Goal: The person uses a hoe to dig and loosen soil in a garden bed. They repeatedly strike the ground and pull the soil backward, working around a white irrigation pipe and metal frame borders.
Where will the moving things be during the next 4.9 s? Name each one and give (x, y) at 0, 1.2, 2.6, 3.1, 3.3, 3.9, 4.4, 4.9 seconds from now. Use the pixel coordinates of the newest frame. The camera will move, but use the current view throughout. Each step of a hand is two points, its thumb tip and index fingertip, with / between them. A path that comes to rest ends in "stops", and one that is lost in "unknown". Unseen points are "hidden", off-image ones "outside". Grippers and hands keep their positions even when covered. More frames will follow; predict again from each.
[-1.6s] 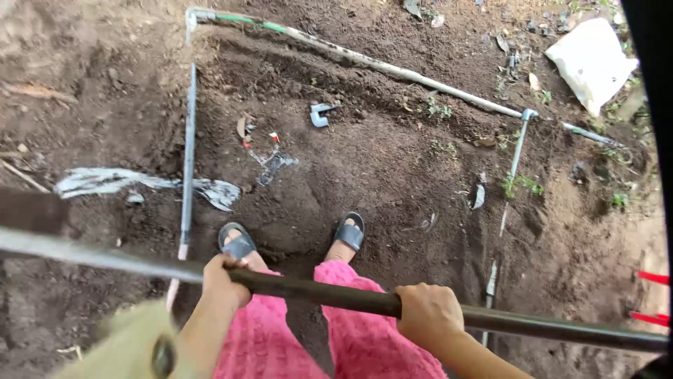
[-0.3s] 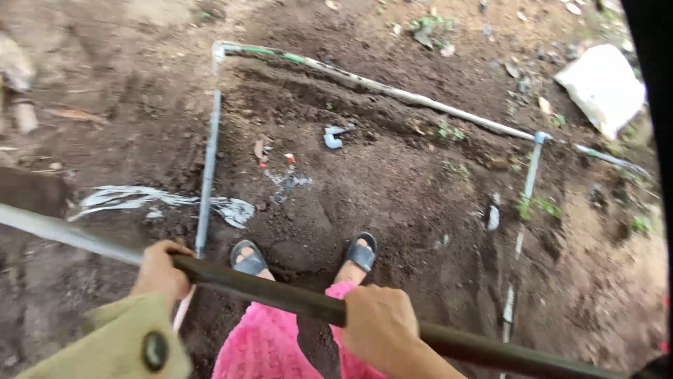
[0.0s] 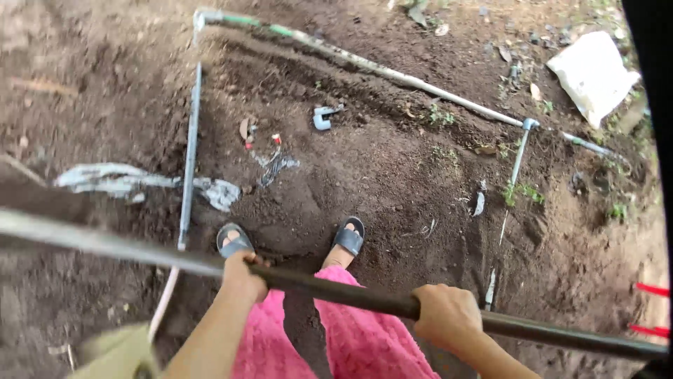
long-handled hoe: (300, 284) (258, 276) (256, 297) (246, 328) (247, 331) (223, 345) outside outside
left hand: (252, 256)/(246, 254) (182, 281)/(181, 247) (223, 264)/(216, 267) (217, 275)/(215, 291) (212, 272)/(212, 289) (213, 284)/(204, 301) (121, 357)/(110, 359) outside
right hand: (424, 317)/(416, 312) (356, 296)/(354, 298) (344, 326)/(337, 330) outside outside/(324, 378) outside outside outside

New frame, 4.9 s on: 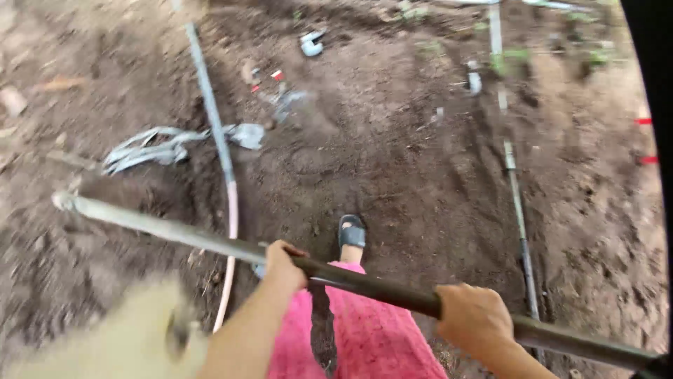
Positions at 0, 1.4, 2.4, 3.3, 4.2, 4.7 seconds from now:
long-handled hoe: (326, 275) (287, 289) (294, 259) (313, 239) (316, 296) (351, 291)
left hand: (295, 249)/(291, 254) (211, 308)/(183, 263) (211, 279)/(208, 249) (235, 228)/(227, 231) (243, 303)/(248, 278) (331, 280)/(334, 280)
right hand: (447, 318)/(446, 315) (399, 296)/(394, 288) (403, 255)/(408, 267) (426, 239)/(429, 242) (437, 304)/(427, 300) (516, 281)/(507, 286)

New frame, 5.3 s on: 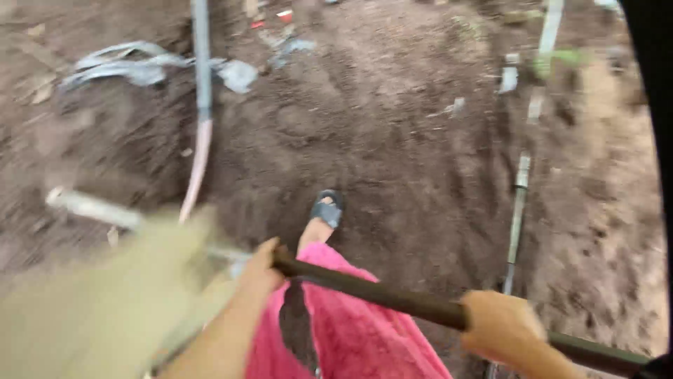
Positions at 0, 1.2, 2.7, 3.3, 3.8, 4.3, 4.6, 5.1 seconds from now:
long-handled hoe: (316, 276) outside outside outside outside outside outside outside
left hand: (284, 273)/(277, 239) (82, 361)/(67, 339) (235, 375)/outside outside outside outside outside outside
right hand: (474, 334)/(468, 330) outside outside outside outside outside outside outside

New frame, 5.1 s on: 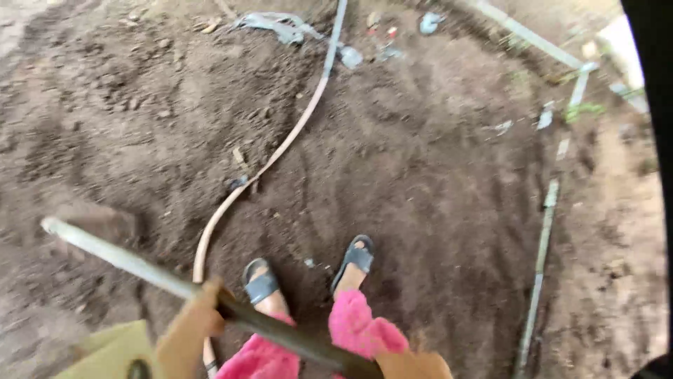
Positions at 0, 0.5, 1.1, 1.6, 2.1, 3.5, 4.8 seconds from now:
long-handled hoe: (252, 320) (292, 261) (289, 265) (280, 269) (300, 307) (295, 341) outside
left hand: (219, 276)/(219, 303) (262, 230)/(261, 233) (272, 237)/(269, 238) (271, 250)/(269, 233) (308, 266)/(321, 272) (337, 310)/(337, 313) (295, 369)/(310, 370)
right hand: (370, 361)/(369, 337) (381, 287)/(373, 284) (355, 298)/(359, 281) (342, 321)/(339, 299) (399, 365)/(368, 313) outside/(362, 344) outside

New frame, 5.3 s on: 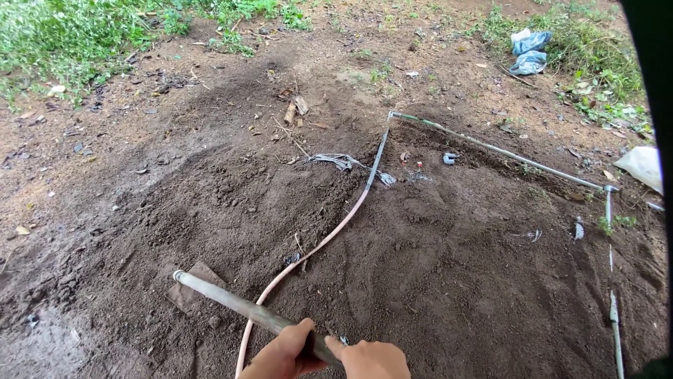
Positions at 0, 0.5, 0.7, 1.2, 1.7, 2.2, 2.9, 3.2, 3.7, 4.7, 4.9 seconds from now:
long-handled hoe: (277, 323) (278, 324) (276, 325) (266, 335) (255, 355) (244, 367) (262, 349) (268, 338) (282, 339) (255, 322) (249, 324)
left hand: (311, 319)/(319, 334) (314, 321)/(319, 336) (313, 323)/(321, 337) (307, 330)/(312, 345) (307, 352)/(300, 367) (303, 366)/outside (315, 352)/(315, 365) (317, 342)/(314, 354) (327, 348)/(321, 363) (293, 328)/(285, 340) (271, 315)/(264, 325)
right hand: (348, 371)/(327, 335) (350, 373)/(329, 337) (353, 376)/(327, 339) outside/(315, 347) outside/(306, 376) outside outside/(309, 374) outside/(314, 358) outside/(329, 364) outside/(304, 352) outside/(306, 350)

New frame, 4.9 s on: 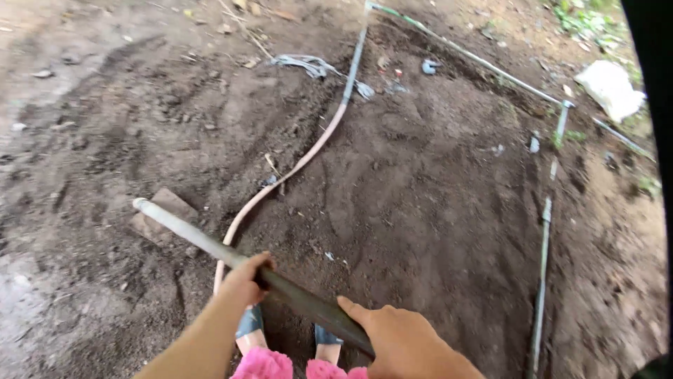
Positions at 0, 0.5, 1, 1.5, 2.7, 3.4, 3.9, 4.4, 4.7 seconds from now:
long-handled hoe: (258, 274) (255, 290) (222, 305) (282, 343) (258, 314) (296, 339) (302, 359) (265, 362) outside
left hand: (270, 254)/(263, 264) (270, 281)/(265, 285) (155, 259)/(149, 266) (278, 322)/(273, 326) (203, 277)/(202, 265) (264, 307)/(262, 312) (254, 325)/(249, 330) (214, 350)/(209, 329) (216, 343)/(217, 346)
right hand: (371, 367)/(340, 303) outside/(399, 374) (321, 356)/(331, 354) outside (366, 377)/(363, 371) outside outside outside outside

